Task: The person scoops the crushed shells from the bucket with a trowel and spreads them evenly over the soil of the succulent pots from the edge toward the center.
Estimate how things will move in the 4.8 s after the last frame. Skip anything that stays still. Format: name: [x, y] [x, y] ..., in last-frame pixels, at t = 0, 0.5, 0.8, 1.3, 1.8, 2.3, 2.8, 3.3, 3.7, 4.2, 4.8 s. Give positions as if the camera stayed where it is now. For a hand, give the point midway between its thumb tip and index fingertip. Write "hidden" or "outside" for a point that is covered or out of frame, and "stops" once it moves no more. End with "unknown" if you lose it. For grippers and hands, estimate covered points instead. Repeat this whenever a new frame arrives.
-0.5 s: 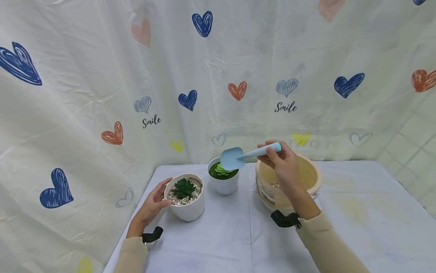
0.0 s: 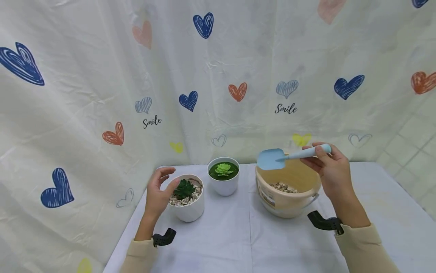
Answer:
light blue trowel: [285, 158] [292, 172] [288, 173] [285, 173] [280, 177] [280, 180] [282, 180] [282, 176] [283, 172] [285, 171] [291, 170]
left hand: [183, 175] [247, 183] [262, 173] [267, 169] stops
right hand: [320, 146] [308, 158] [296, 160] [288, 163] [288, 165] [288, 167] [291, 164] [298, 156] [305, 153] [307, 152] [319, 153]

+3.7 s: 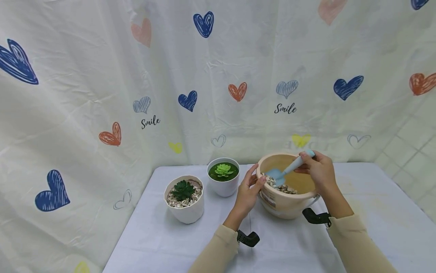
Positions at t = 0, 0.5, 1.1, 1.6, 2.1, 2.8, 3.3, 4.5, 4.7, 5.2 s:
light blue trowel: [284, 173] [286, 171] [292, 171] [293, 170] [293, 169] [294, 167] [291, 164] [243, 165] [237, 168] [225, 172]
left hand: [267, 171] [267, 170] [267, 170] [267, 170] [267, 170] [267, 171] [260, 192] [184, 193] stops
right hand: [306, 153] [309, 152] [320, 153] [323, 153] [323, 154] [327, 154] [324, 150] [269, 150] [263, 152] [248, 156]

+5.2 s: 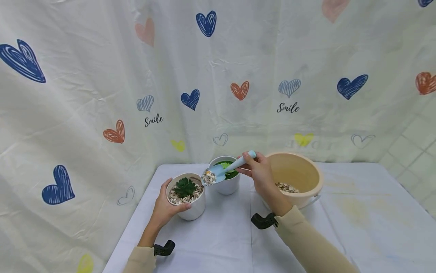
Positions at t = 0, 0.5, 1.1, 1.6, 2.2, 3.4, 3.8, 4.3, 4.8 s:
right hand: [249, 155] [241, 158] [239, 157] [238, 158] [237, 159] [236, 159] [235, 159] [241, 157] [241, 157]

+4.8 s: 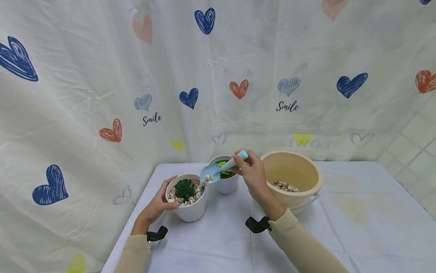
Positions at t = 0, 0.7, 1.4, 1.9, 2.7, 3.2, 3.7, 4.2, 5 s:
light blue trowel: [220, 171] [217, 170] [216, 169] [214, 170] [215, 171] [216, 170] [221, 167] [247, 157] [298, 161]
left hand: [183, 190] [182, 191] [186, 193] [184, 191] [184, 191] [183, 190] [182, 191] [181, 189] [242, 174]
right hand: [240, 156] [237, 157] [233, 157] [232, 159] [231, 161] [232, 161] [242, 157] [276, 147] [321, 148]

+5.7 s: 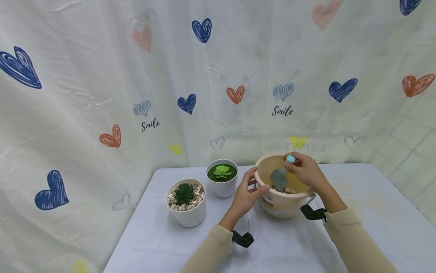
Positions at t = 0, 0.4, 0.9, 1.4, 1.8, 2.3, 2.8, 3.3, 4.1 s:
light blue trowel: [284, 174] [282, 175] [279, 178] [278, 181] [279, 181] [281, 178] [285, 173] [290, 170] [291, 168]
right hand: [290, 161] [288, 163] [287, 166] [288, 166] [291, 163] [299, 156] [310, 153] [320, 154] [323, 153]

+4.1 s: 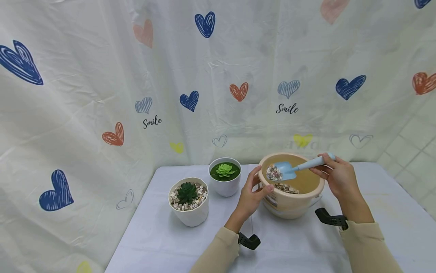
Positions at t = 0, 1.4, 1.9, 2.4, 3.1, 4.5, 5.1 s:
light blue trowel: [296, 168] [297, 166] [288, 158] [260, 164] [238, 171] [226, 175] [224, 176]
left hand: [273, 175] [270, 177] [232, 174] [198, 185] [191, 193] stops
right hand: [329, 154] [333, 154] [322, 146] [290, 148] [265, 155] [248, 159] [245, 159]

